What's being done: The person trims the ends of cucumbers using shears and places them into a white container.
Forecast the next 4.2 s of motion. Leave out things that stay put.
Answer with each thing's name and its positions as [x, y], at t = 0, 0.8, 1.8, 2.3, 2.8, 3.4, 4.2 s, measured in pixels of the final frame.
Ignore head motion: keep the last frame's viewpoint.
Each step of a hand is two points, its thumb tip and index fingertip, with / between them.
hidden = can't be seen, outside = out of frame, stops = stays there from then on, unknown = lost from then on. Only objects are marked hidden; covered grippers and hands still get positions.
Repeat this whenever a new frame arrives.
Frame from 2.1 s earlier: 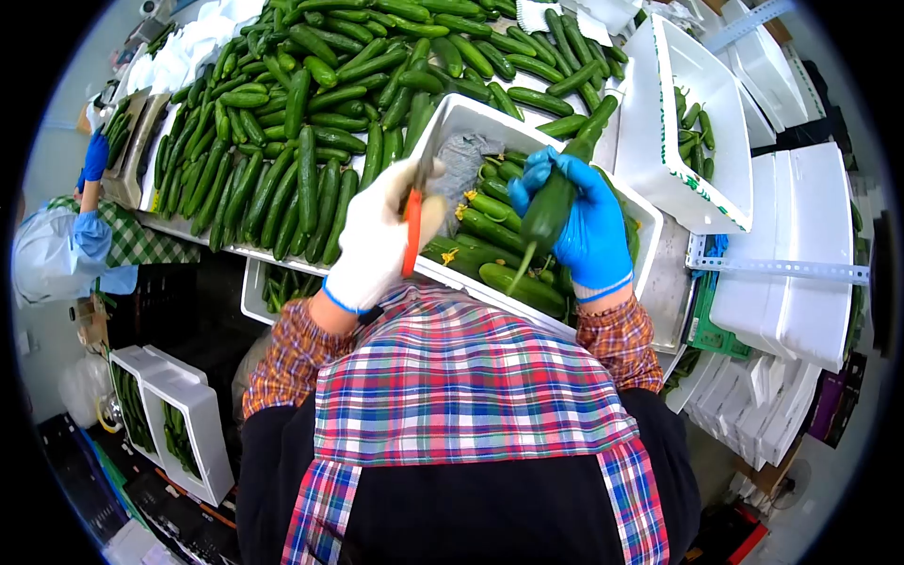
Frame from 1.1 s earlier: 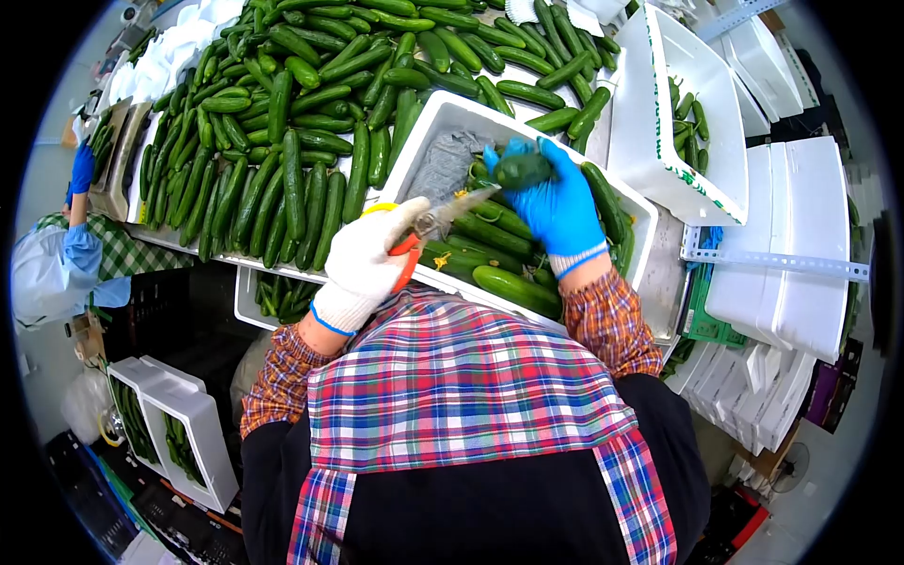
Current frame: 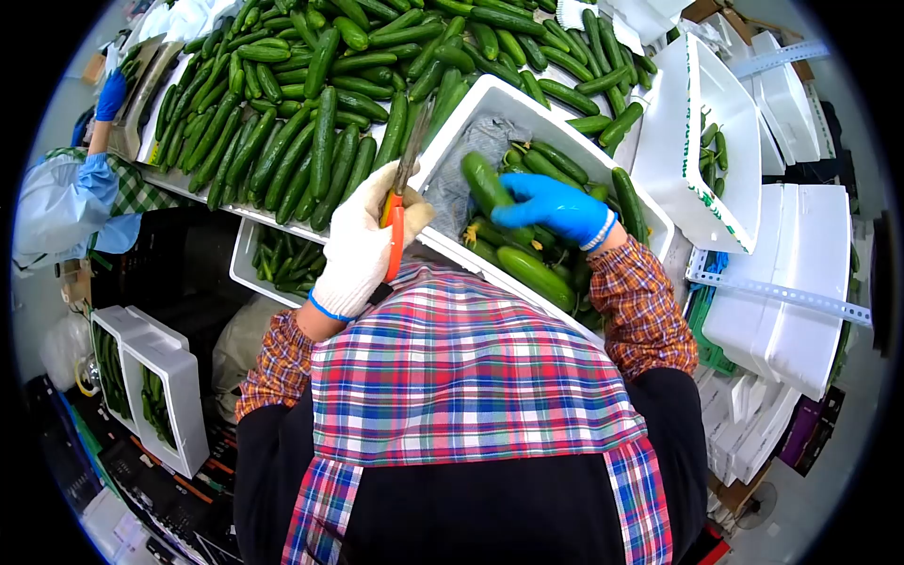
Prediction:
orange and yellow handled shears: [397, 192] [428, 153] [435, 199] [436, 189] [479, 188] [443, 186] [426, 169]
green cucumber with yellow blossom: [493, 195] [515, 205] [524, 205] [523, 213] [519, 208] [540, 184] [530, 174]
left hand: [429, 213]/[413, 167] [461, 184]/[445, 134] [433, 226]/[444, 175] [439, 221]/[435, 181] [505, 223]/[497, 175] [479, 221]/[467, 167] [452, 203]/[447, 170]
right hand: [497, 217]/[480, 199] [507, 226]/[486, 202] [524, 218]/[516, 173] [521, 223]/[508, 188] [523, 202]/[499, 176] [555, 173]/[533, 157] [551, 157]/[518, 147]

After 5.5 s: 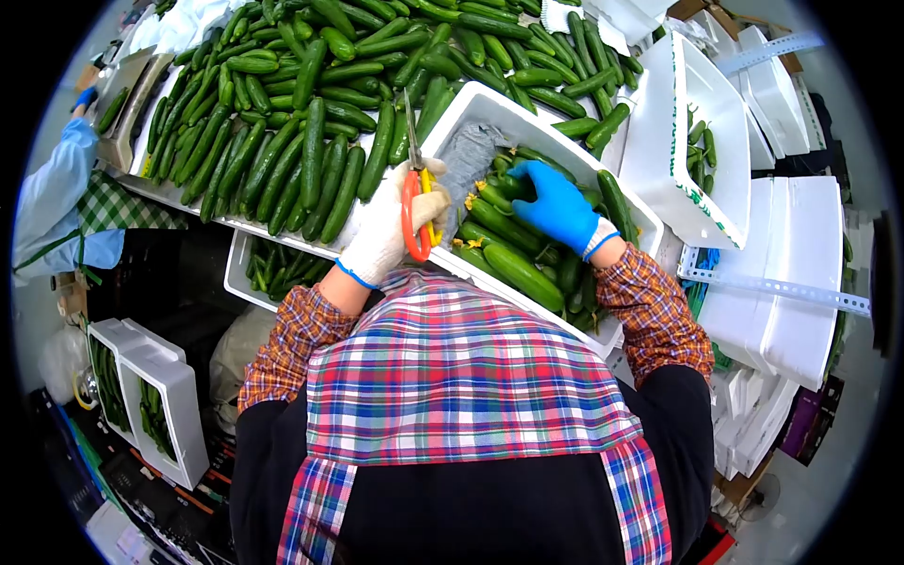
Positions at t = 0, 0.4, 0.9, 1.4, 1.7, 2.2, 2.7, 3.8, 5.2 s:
orange and yellow handled shears: [417, 169] [412, 172] [415, 171] [413, 170] [454, 187] [437, 172] [457, 198] [457, 194] [433, 188]
dark green cucumber: [525, 184] [562, 156] [552, 164] [541, 172] [544, 210] [539, 219] [541, 191] [536, 203] [567, 189]
light green cucumber: [497, 199] [497, 199] [506, 197] [515, 185] [515, 196] [537, 188] [549, 157] [537, 174] [546, 166]
left hand: [443, 202]/[438, 170] [442, 202]/[436, 171] [441, 203]/[436, 170] [441, 200]/[437, 171] [483, 224]/[466, 175] [454, 201]/[453, 166] [483, 223]/[471, 175] [476, 219]/[473, 177] [441, 209]/[432, 156]
right hand: [517, 206]/[515, 178] [541, 167]/[546, 151] [516, 213]/[509, 186] [516, 192]/[521, 180] [535, 169]/[521, 166] [562, 164]/[534, 155] [578, 148]/[546, 138] [564, 160]/[529, 148] [534, 182]/[543, 157]

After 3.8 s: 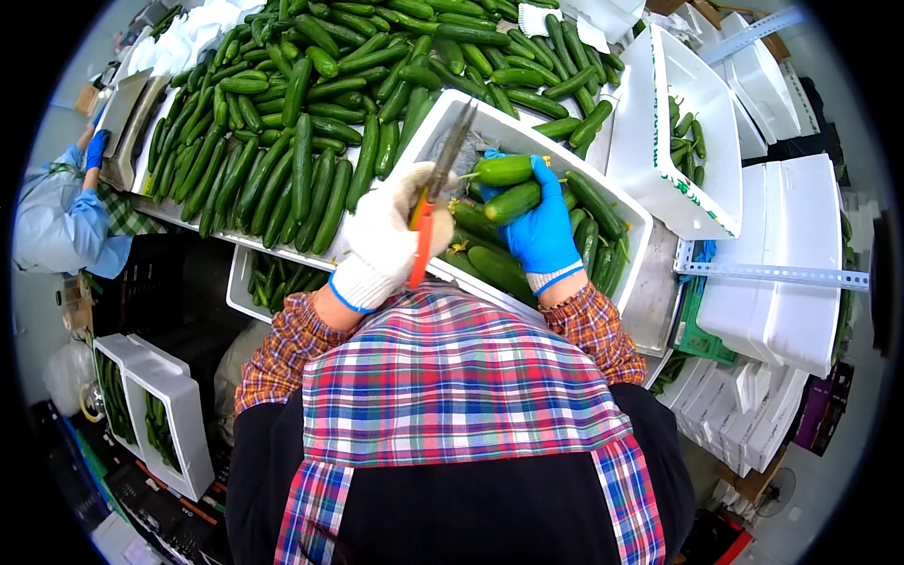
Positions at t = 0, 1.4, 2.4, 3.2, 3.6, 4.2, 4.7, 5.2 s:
orange and yellow handled shears: [429, 196] [410, 193] [439, 185] [428, 231] [402, 192] [387, 184] stops
dark green cucumber: [514, 202] [542, 185] [497, 231] [518, 209] [535, 223] [542, 176] hidden hidden
light green cucumber: [507, 171] [513, 161] [465, 215] [484, 188] [517, 186] [530, 140] [436, 44] [428, 50]
left hand: [449, 219]/[445, 179] [418, 213]/[408, 162] [439, 210]/[437, 168] [413, 244]/[434, 206] [428, 212]/[427, 186] [412, 201]/[412, 178] stops
right hand: [538, 157]/[505, 149] [507, 180]/[516, 156] [480, 235]/[469, 194] [487, 218]/[493, 175] [542, 164]/[510, 155] [554, 129]/[523, 124] [529, 31]/[495, 26] [531, 181]/[532, 159]

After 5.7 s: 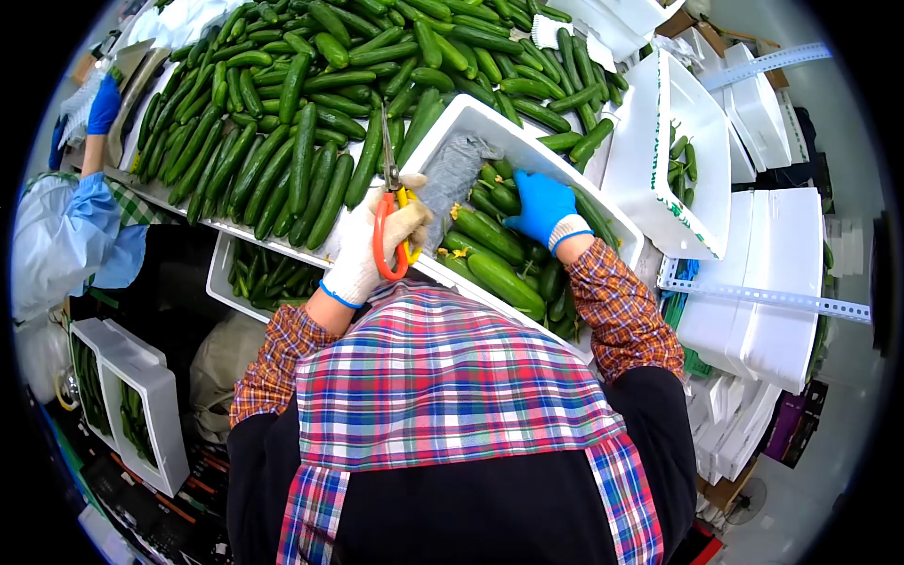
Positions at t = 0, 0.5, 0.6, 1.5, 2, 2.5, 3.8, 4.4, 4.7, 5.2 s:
orange and yellow handled shears: [393, 189] [394, 187] [400, 185] [488, 199] [450, 184] [430, 206] [453, 194] [461, 206] [419, 187] [428, 238]
pair of green cucumbers: [517, 198] [551, 175] [570, 181] [512, 203] [498, 209] [532, 192] [521, 232] [491, 241] [502, 238] [510, 225]
left hand: [420, 209]/[419, 181] [423, 210]/[420, 181] [431, 215]/[430, 184] [485, 219]/[491, 173] [465, 203]/[464, 153] [424, 226]/[432, 177] [473, 233]/[468, 170] [455, 236]/[454, 193] [440, 223]/[442, 200] [414, 256]/[437, 217]
right hand: [506, 222]/[523, 183] [567, 174]/[521, 150] [609, 181]/[544, 143] [540, 188]/[497, 173] [527, 189]/[488, 184] [561, 184]/[510, 165] [517, 254]/[483, 189] [485, 270]/[471, 214] [491, 276]/[465, 220] [504, 245]/[496, 180]

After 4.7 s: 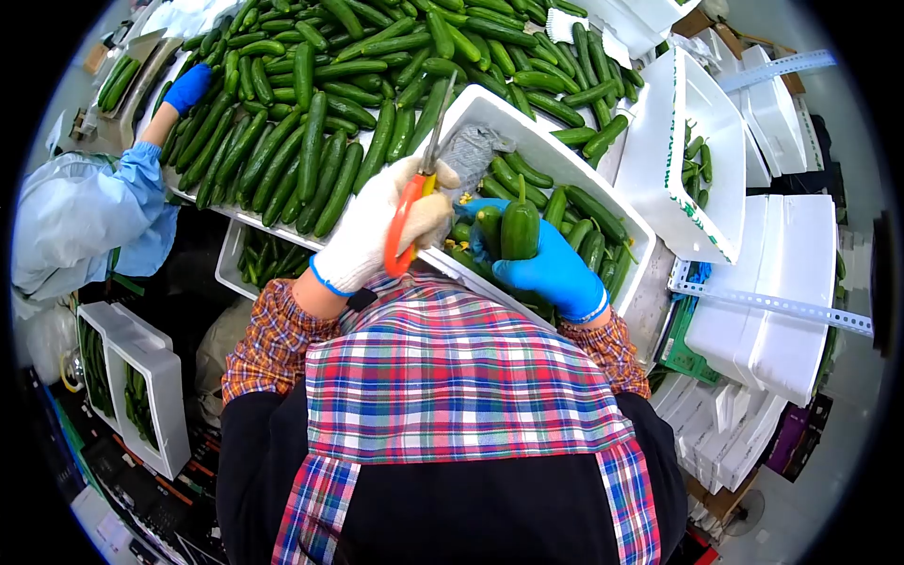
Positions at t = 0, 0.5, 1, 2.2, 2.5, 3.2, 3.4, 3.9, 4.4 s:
orange and yellow handled shears: [425, 175] [434, 228] [429, 197] [396, 172] [394, 173] [393, 173] [393, 175] [395, 173] [456, 198]
pair of green cucumbers: [510, 230] [518, 216] [555, 213] [454, 42] stops
plump green cucumber: hidden hidden hidden hidden hidden [497, 177] [501, 181] [521, 160] [491, 216]
left hand: [445, 212]/[448, 189] [419, 245]/[443, 206] [448, 220]/[451, 186] [416, 194]/[421, 174] [417, 193]/[422, 173] [413, 195]/[420, 172] [414, 194]/[421, 172] [424, 204]/[425, 174] [467, 225]/[458, 173]
right hand: [496, 268]/[473, 211] [511, 237]/[504, 170] [586, 223]/[516, 160] [521, 194]/[527, 165] [516, 198]/[530, 167] [481, 186]/[497, 165] [502, 194]/[511, 167] [508, 182]/[510, 163] [483, 235]/[476, 202]

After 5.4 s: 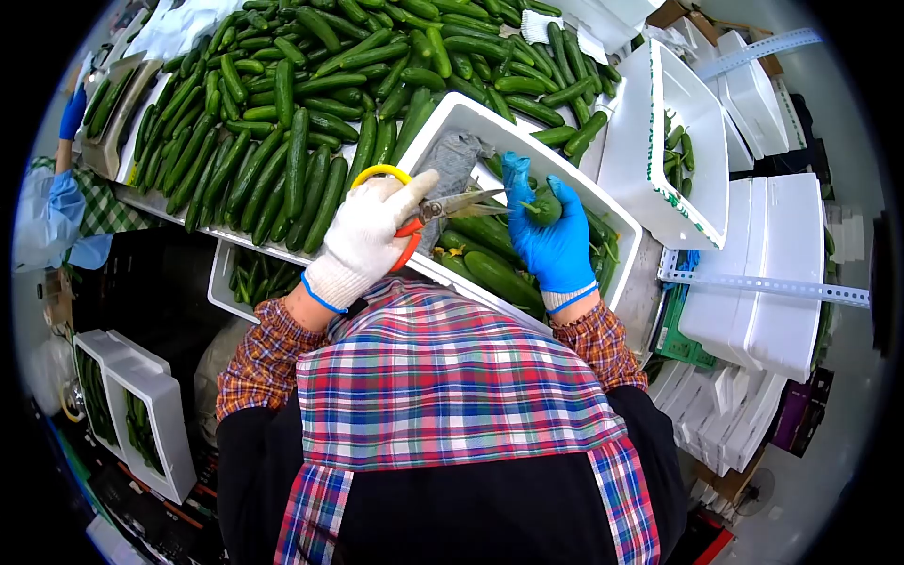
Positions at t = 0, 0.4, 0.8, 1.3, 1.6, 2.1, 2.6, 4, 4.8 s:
orange and yellow handled shears: [424, 212] [440, 219] [386, 193] [378, 195] [390, 192] [415, 200] [413, 185] [432, 217] [413, 199]
plump green cucumber: [542, 206] [529, 209] [514, 174] [492, 200] [493, 196] [525, 202] [518, 235] [556, 218] [557, 222]
dark green cucumber: hidden hidden hidden hidden [483, 210] [500, 189] [484, 225] [529, 202] [539, 197]
left hand: [406, 220]/[438, 176] [420, 227]/[453, 183] [412, 207]/[406, 176] [402, 215]/[397, 183] [413, 213]/[409, 181] [447, 225]/[442, 193] [450, 217]/[438, 167] [407, 221]/[447, 185] [423, 215]/[423, 171]
right hand: [558, 183]/[513, 157] [543, 185]/[497, 160] [514, 192]/[508, 168] [506, 220]/[491, 200] [498, 217]/[487, 192] [525, 184]/[492, 156] [518, 219]/[469, 193] [560, 190]/[519, 166] [557, 201]/[538, 161]

